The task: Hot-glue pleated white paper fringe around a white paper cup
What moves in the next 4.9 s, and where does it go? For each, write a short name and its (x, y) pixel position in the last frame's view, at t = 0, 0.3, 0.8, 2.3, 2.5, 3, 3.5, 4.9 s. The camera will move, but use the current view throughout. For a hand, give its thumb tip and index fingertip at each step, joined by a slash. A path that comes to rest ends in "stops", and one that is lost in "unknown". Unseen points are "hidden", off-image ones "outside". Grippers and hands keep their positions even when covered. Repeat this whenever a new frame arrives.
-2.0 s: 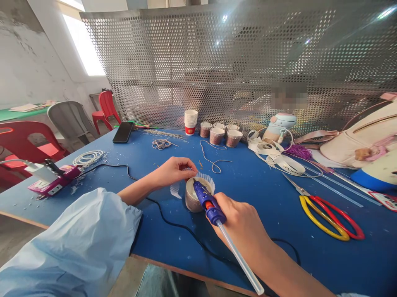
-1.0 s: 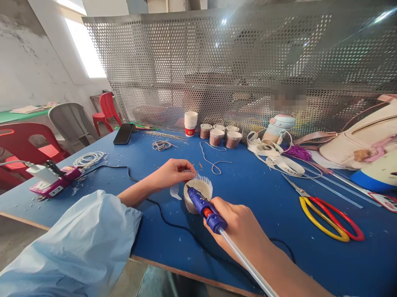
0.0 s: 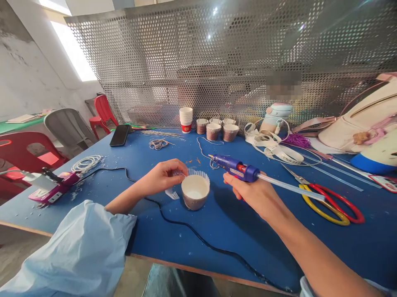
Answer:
blue hot glue gun: (234, 167) (223, 174) stops
twine-wrapped white paper cup: (195, 191) (195, 191) (195, 191) (195, 191) (195, 191) (193, 194) (193, 194) (185, 196)
right hand: (225, 174)/(228, 185) (216, 178)/(216, 181) (250, 200)/(257, 204) (193, 180)/(195, 180) (190, 180)/(193, 180) (188, 176)/(191, 178) (191, 175)/(191, 177) (192, 214)/(186, 205)

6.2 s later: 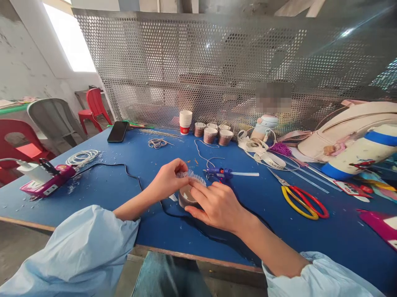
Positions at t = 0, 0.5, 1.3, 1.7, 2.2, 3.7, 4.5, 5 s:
twine-wrapped white paper cup: (189, 195) (189, 193) (189, 192) (190, 191) (193, 189) (188, 187) stops
left hand: (188, 178)/(186, 174) (188, 179)/(187, 172) (185, 179)/(187, 170) (187, 178)/(186, 170) (185, 169)/(181, 166) (178, 190)/(188, 182) (155, 167)/(158, 170) (151, 165)/(151, 174)
right hand: (186, 207)/(192, 193) (187, 202)/(191, 188) (188, 200)/(192, 190) (189, 205)/(191, 197) (196, 196)/(193, 192) (205, 172)/(202, 179) (220, 174)/(216, 173) (226, 182)/(223, 191)

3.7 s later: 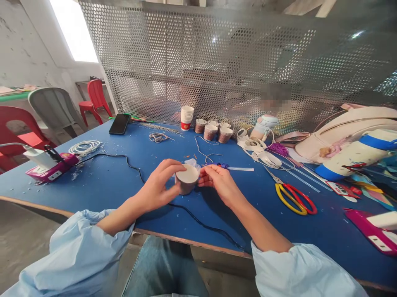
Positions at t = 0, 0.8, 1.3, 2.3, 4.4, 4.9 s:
left hand: (177, 180)/(187, 173) (156, 159)/(158, 162) (152, 158)/(152, 165) (153, 160)/(155, 163) unknown
right hand: (203, 166)/(200, 173) (218, 167)/(214, 166) (222, 174)/(220, 183) (203, 180)/(200, 184) (197, 199)/(200, 214) (223, 163)/(222, 171)

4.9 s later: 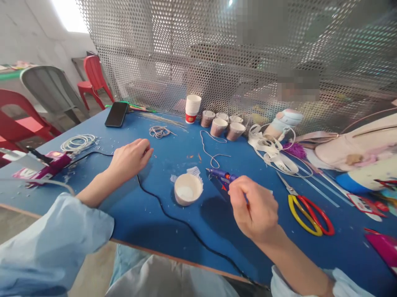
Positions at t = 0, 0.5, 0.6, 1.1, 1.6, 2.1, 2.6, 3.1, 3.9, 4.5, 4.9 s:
twine-wrapped white paper cup: (187, 190) (187, 190) (189, 189) (197, 193) (190, 195) (191, 195) (192, 195) (191, 196) stops
pleated white paper fringe: (193, 172) (193, 172) (194, 171) (201, 176) (193, 175) (191, 175) (188, 173) (193, 177) (196, 179) stops
left hand: (151, 150)/(147, 154) (175, 173)/(172, 175) (176, 195)/(177, 185) (181, 201)/(184, 193) (183, 187)/(194, 169) (184, 186)/(193, 175) (184, 169)/(179, 172) (185, 175)/(191, 176) (191, 178)/(193, 176) (185, 179)/(192, 179) (185, 181)/(193, 184)
right hand: (235, 186)/(233, 199) (212, 158)/(205, 160) (214, 164)/(208, 164) (194, 202)/(193, 197) (196, 206)/(192, 211) (199, 205)/(195, 210) (201, 205)/(196, 208) (199, 207)/(197, 211) (211, 220)/(206, 205) (228, 190)/(227, 184) (220, 187)/(220, 184)

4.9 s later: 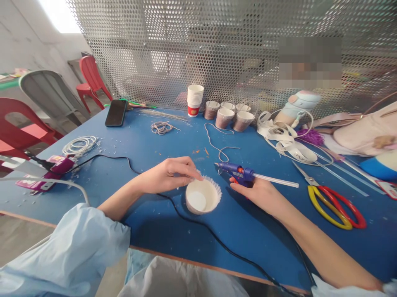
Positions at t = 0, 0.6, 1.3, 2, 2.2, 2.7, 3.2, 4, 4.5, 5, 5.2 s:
blue hot glue gun: (238, 172) (282, 188) (227, 223) (221, 219) (221, 219) (221, 219) (234, 230) (254, 218) (226, 218) (226, 223) (224, 223)
left hand: (194, 179)/(202, 182) (202, 180)/(202, 182) (206, 180)/(204, 181) (204, 180)/(203, 181) (204, 180)/(203, 180) (204, 180)/(203, 181) (203, 180)/(203, 182) (198, 181)/(198, 180) stops
right hand: (231, 182)/(230, 179) (261, 197)/(255, 199) (239, 216)/(231, 222) (233, 213)/(228, 221) (232, 213)/(229, 221) (233, 213)/(229, 223) (241, 224)/(234, 231) (242, 215)/(240, 216) (231, 212)/(227, 219) (232, 213)/(231, 225) (234, 212)/(233, 229)

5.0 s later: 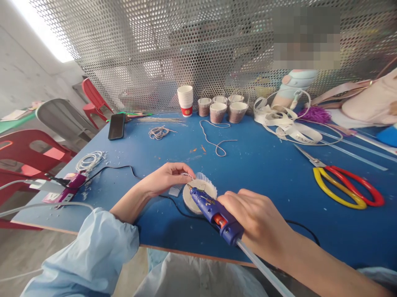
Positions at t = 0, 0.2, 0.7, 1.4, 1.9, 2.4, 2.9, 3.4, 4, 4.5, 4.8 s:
blue hot glue gun: (215, 214) (214, 214) (215, 213) (268, 206) (240, 159) (244, 160) stops
twine-wrapped white paper cup: (198, 198) (198, 198) (198, 198) (198, 198) (198, 198) (198, 198) (198, 198) (198, 198) (201, 205) stops
pleated white paper fringe: (199, 176) (199, 176) (199, 176) (200, 178) (196, 179) (195, 182) (193, 183) (195, 183) (193, 183) (193, 184) (187, 185)
left hand: (193, 179)/(193, 178) (194, 179)/(193, 178) (194, 179)/(193, 180) (194, 180)/(194, 181) (189, 186)/(190, 185) (186, 193)/(190, 193) (185, 194)/(188, 196) (187, 193)/(190, 196) (188, 191)/(189, 192) (187, 192)/(189, 192) (194, 192)/(192, 179)
right hand: (223, 204)/(225, 217) (225, 204)/(228, 219) (227, 207)/(228, 221) (245, 207)/(248, 209) (239, 166)/(241, 169) (226, 188)/(226, 187) (200, 190)/(196, 191) (203, 187)/(203, 193) (203, 183)/(202, 190) (203, 187)/(203, 193) (203, 184)/(201, 191)

